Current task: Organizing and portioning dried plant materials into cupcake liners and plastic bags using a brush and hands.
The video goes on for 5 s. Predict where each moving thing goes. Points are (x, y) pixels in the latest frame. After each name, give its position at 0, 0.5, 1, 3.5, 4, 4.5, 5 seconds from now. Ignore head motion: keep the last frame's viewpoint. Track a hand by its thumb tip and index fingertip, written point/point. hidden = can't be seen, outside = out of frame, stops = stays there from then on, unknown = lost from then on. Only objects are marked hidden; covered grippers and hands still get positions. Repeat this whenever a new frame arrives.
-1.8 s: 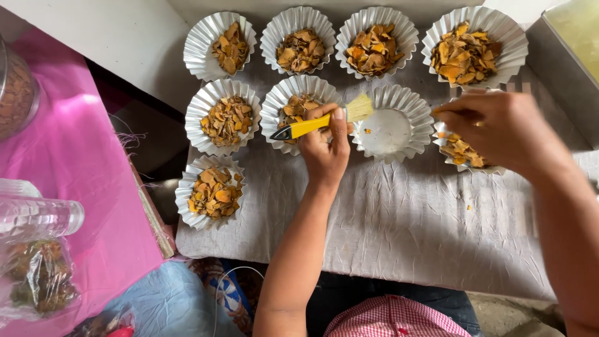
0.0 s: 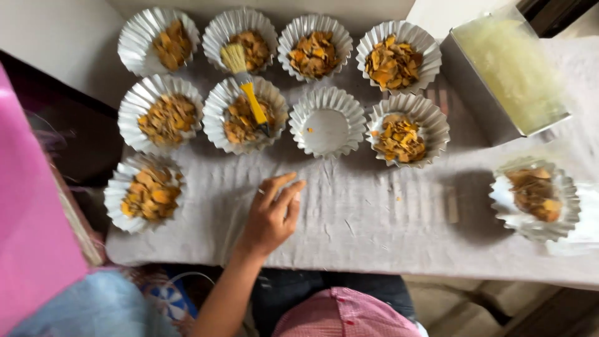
fluted metal cupcake liner: (407, 131) (407, 131) (407, 131) (337, 127) (338, 126) (332, 127) (332, 127)
small clear plastic bag: hidden hidden hidden (537, 70) (493, 108) (422, 171) (424, 176)
portion of dried orange plant slices: (400, 139) (400, 139) (400, 139) (339, 134) (340, 133) (335, 134) (335, 134)
left hand: (296, 193)/(305, 185) (298, 190)/(307, 182) (330, 179)/(337, 172) (334, 174)/(343, 164) (335, 168)/(341, 158) (399, 191)/(411, 160) (390, 198)/(407, 176)

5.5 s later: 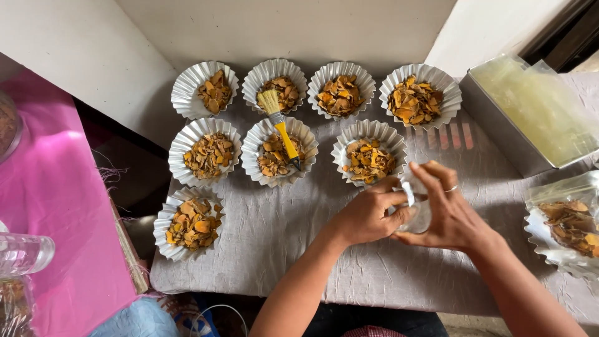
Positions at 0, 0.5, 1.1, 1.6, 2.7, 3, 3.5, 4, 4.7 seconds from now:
fluted metal cupcake liner: (369, 153) (369, 153) (369, 153) (369, 153) (353, 156) stops
small clear plastic bag: (412, 204) (394, 207) (417, 195) (415, 155) (399, 158) (391, 154) (385, 155) (412, 151) (402, 163)
portion of dried orange plant slices: (369, 160) (369, 160) (369, 160) (369, 160) (356, 156) (355, 153) (360, 154) stops
left hand: (413, 212)/(416, 204) (384, 223)/(378, 224) (393, 196)/(407, 186) (350, 194)/(357, 186) (348, 165)/(352, 144) (353, 167)/(358, 142) (355, 154)/(364, 141) (354, 169)/(353, 144) (347, 168)/(346, 161)
right hand: (398, 239)/(414, 169) (376, 250)/(390, 175) (395, 223)/(414, 165) (396, 184)/(412, 124) (376, 188)/(395, 128) (369, 185)/(384, 125) (362, 187)/(376, 127) (396, 185)/(416, 120) (381, 192)/(395, 135)

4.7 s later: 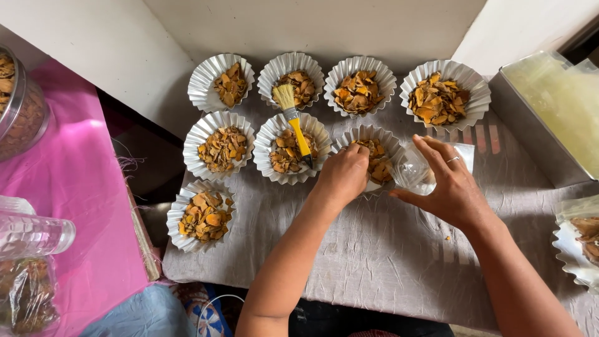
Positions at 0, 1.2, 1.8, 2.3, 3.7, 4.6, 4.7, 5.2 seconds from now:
small clear plastic bag: (419, 168) (404, 162) (439, 155) (424, 159) (406, 164) (434, 161) (425, 164) (418, 163)
portion of dried orange plant slices: (376, 163) (391, 160) (378, 166) (381, 164) (374, 154) (376, 166) (376, 167) (382, 169)
left hand: (360, 170)/(360, 163) (377, 159)/(394, 121) (370, 161)/(368, 136) (378, 180)/(373, 143) (387, 157)/(383, 140) (350, 176)/(367, 149) (342, 189)/(367, 158) (373, 180)/(383, 144)
right hand: (395, 198)/(414, 139) (378, 190)/(403, 129) (418, 189)/(446, 122) (406, 193)/(423, 127) (378, 189)/(401, 131) (410, 190)/(441, 128) (406, 192)/(431, 130) (401, 194)/(422, 132)

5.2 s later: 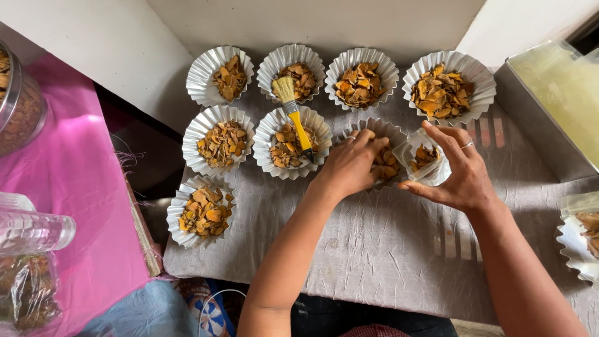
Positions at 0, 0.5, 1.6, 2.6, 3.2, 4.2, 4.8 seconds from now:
small clear plastic bag: (422, 157) (422, 160) (410, 161) (412, 159) (443, 153) (411, 162) (407, 160)
portion of dried orange plant slices: (385, 163) (379, 161) (389, 151) (401, 154) (442, 152) (407, 160) (402, 158)
left hand: (376, 174)/(386, 138) (350, 179)/(366, 160) (390, 159)/(385, 142) (395, 157)/(408, 142) (387, 173)/(389, 146) (366, 169)/(378, 149) (397, 152)/(397, 130)
right hand: (404, 188)/(427, 125) (402, 188)/(421, 126) (384, 186)/(407, 126) (386, 186)/(409, 126) (420, 185)/(454, 116) (396, 196)/(409, 131) (384, 185)/(409, 128)

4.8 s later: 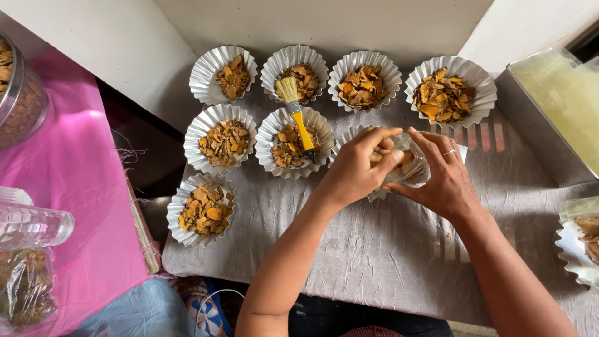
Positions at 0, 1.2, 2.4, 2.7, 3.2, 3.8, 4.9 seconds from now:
small clear plastic bag: (408, 162) (417, 159) (407, 162) (403, 158) (402, 161) (403, 163) (427, 153)
portion of dried orange plant slices: (402, 160) (413, 159) (391, 157) (395, 154) (396, 159) (402, 160) (429, 153)
left hand: (398, 153)/(399, 132) (359, 176)/(362, 167) (390, 153)/(390, 144) (384, 151)/(393, 140) (389, 153)/(386, 154) (400, 161)/(392, 160) (379, 175)/(379, 169)
right hand: (385, 187)/(410, 130) (392, 185)/(418, 126) (379, 183)/(406, 130) (382, 183)/(409, 128) (379, 184)/(412, 124) (376, 190)/(407, 127) (395, 173)/(438, 116)

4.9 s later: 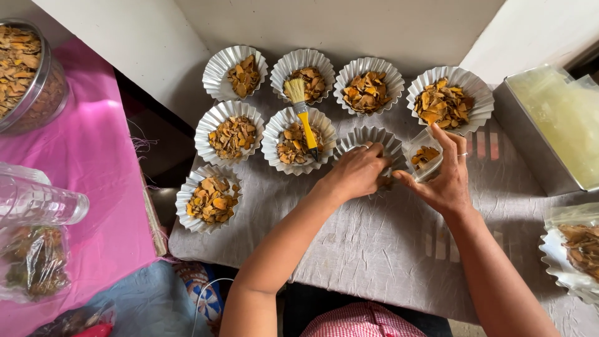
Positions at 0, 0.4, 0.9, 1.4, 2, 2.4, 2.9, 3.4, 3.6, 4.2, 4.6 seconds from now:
small clear plastic bag: (424, 156) (425, 157) (424, 157) (419, 159) (410, 163) (409, 161) (410, 160) (408, 161) stops
portion of dried orange plant slices: (425, 156) (425, 157) (425, 158) (419, 160) (410, 162) (410, 161) (411, 161) (408, 161) stops
left hand: (378, 175)/(378, 170) (368, 178)/(378, 174) (361, 182)/(363, 172) (367, 175)/(372, 170) (401, 148)/(405, 150) (385, 148)/(398, 139) (361, 173)/(365, 168) (393, 153)/(394, 150) (402, 151)/(403, 152) (361, 171)/(363, 174) (391, 159)/(386, 161)
right hand: (393, 174)/(435, 122) (393, 174)/(435, 123) (394, 174)/(435, 124) (390, 179)/(428, 128) (382, 185)/(419, 129) (383, 185)/(418, 129) (384, 183)/(420, 128) (384, 184)/(418, 130) stops

